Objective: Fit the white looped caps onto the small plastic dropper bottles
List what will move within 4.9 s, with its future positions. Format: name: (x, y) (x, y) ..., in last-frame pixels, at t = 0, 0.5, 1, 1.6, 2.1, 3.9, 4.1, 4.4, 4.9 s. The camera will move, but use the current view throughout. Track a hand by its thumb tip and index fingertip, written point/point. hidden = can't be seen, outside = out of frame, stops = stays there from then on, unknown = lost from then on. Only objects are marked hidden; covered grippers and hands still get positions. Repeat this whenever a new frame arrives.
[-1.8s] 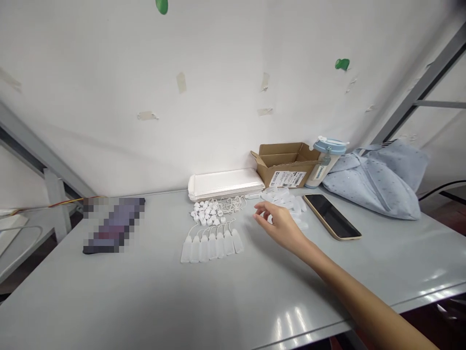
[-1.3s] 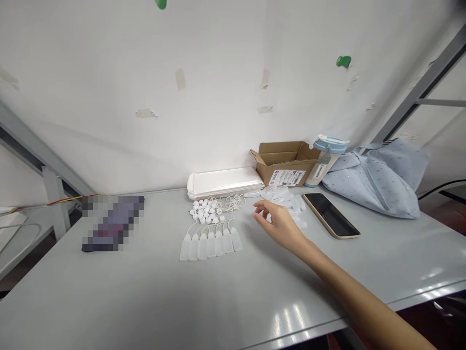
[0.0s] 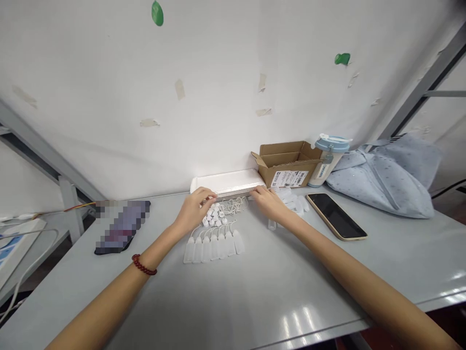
translucent plastic dropper bottle: (253, 196) (250, 206) (234, 233) (234, 237) (234, 236) (240, 245) (241, 245) (242, 246) (241, 250)
white looped cap: (216, 198) (206, 213) (211, 221) (219, 226) (227, 231) (231, 235) (231, 235) (232, 236) (235, 237)
left hand: (216, 199)/(219, 200) (208, 210)/(207, 212) (213, 219)/(213, 221) (219, 224)/(221, 230) (227, 229)/(228, 229) (233, 238)/(229, 233) (234, 238)/(230, 233) stops
right hand: (263, 199)/(254, 199) (255, 209)/(246, 202) (239, 240)/(231, 225) (238, 242)/(230, 222) (238, 240)/(229, 229) (316, 189)/(321, 191) (318, 188)/(321, 189) (294, 190)/(297, 192) (262, 223)/(260, 214)

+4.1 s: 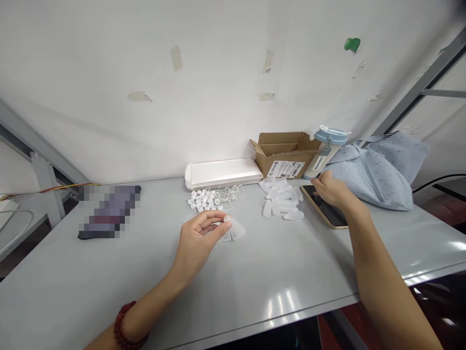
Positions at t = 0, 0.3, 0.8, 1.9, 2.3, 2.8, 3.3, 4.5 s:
white looped cap: (228, 220) (229, 221) (232, 222) (232, 221) (234, 221) (233, 222) (233, 221) (236, 209)
left hand: (231, 223)/(226, 218) (233, 223)/(228, 219) (235, 223)/(230, 219) (235, 224)/(230, 220) (236, 222)/(230, 219) (233, 222)/(234, 221) (232, 222)/(233, 223) (237, 227)/(238, 210)
right hand: (313, 178)/(316, 179) (292, 178)/(294, 181) (259, 209)/(258, 201) (309, 198)/(324, 186) (243, 234)/(240, 211) (238, 237)/(230, 220) (238, 235)/(235, 223) (246, 214)/(240, 213)

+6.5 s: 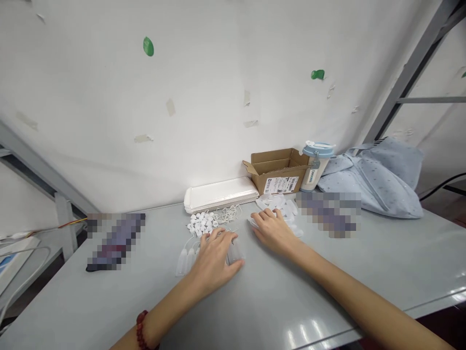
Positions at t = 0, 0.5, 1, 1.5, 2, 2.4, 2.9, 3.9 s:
translucent plastic dropper bottle: (252, 222) (251, 222) (253, 221) (260, 215) (264, 215) (243, 228) (234, 240) (238, 244)
white looped cap: hidden hidden hidden hidden (238, 204) (230, 220) (222, 236) (231, 240)
left hand: (239, 260)/(239, 241) (238, 260)/(238, 240) (239, 245)/(235, 231) (234, 207)/(238, 209) (241, 202)/(243, 208) (232, 218)/(230, 219) (224, 231)/(228, 235) (232, 240)/(236, 239)
right hand: (256, 226)/(254, 222) (258, 226)/(254, 222) (259, 224)/(255, 219) (261, 214)/(261, 213) (261, 213)/(258, 211) (248, 232)/(249, 229) (239, 249)/(239, 235) (240, 255)/(234, 236)

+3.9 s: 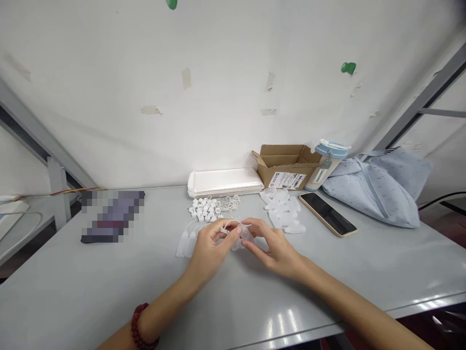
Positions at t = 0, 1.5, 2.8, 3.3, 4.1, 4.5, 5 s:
white looped cap: (238, 227) (248, 219) (245, 226) stops
left hand: (240, 227)/(243, 227) (249, 237)/(253, 219) (233, 202)/(232, 198) (223, 208)/(225, 216) (221, 194)/(225, 198) (221, 196)/(226, 199) (219, 199)/(229, 202)
right hand: (246, 243)/(242, 224) (252, 222)/(243, 222) (270, 203)/(264, 200) (277, 205)/(266, 205) (273, 209)/(266, 205) (277, 210)/(267, 208) (270, 205)/(263, 200)

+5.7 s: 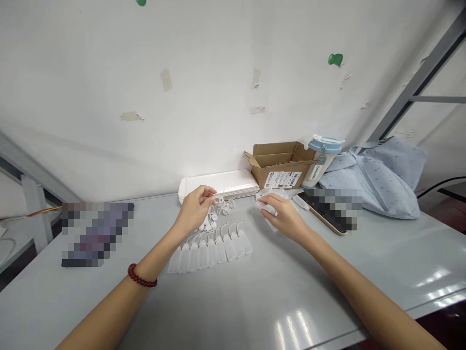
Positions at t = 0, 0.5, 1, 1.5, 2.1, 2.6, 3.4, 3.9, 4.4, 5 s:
translucent plastic dropper bottle: (268, 209) (266, 210) (270, 211) (264, 212) (265, 212) (262, 215) (243, 217) (243, 219) (246, 222) (246, 225)
white looped cap: (215, 198) (211, 197) (210, 194) (209, 197) (213, 200) (211, 208) (232, 211) (235, 214) (239, 219) (239, 222)
left hand: (215, 198)/(216, 196) (216, 204)/(219, 194) (218, 197)/(213, 189) (213, 205)/(217, 198) (220, 205)/(219, 200) (213, 205)/(211, 203) (235, 209)/(235, 211) (238, 214)/(239, 217) (246, 219)/(245, 221) (245, 223)/(248, 227)
right hand: (262, 210)/(256, 205) (261, 211)/(255, 206) (263, 209)/(257, 204) (258, 211)/(253, 207) (258, 212)/(254, 208) (255, 215)/(251, 211) (249, 223)/(243, 215) (248, 226)/(239, 215) (248, 227)/(241, 218) (244, 230)/(242, 221)

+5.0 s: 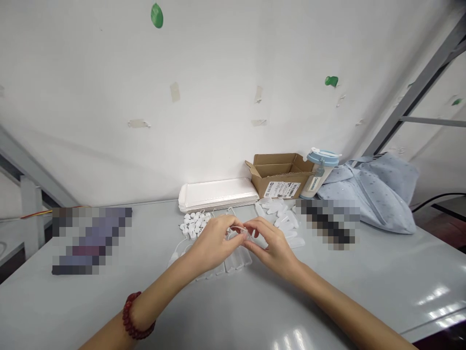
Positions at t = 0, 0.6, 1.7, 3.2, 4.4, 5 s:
translucent plastic dropper bottle: (246, 233) (243, 232) (248, 227) (254, 254) stops
white looped cap: (240, 230) (243, 223) (246, 219) (250, 240) stops
left hand: (246, 231)/(248, 235) (243, 222)/(248, 223) (247, 236)/(251, 219) (256, 263)/(255, 241) (229, 222)/(230, 218) (219, 205)/(220, 209)
right hand: (244, 238)/(243, 230) (245, 239)/(242, 217) (248, 230)/(244, 220) (259, 242)/(254, 251) (261, 218)/(257, 212) (261, 220)/(255, 216)

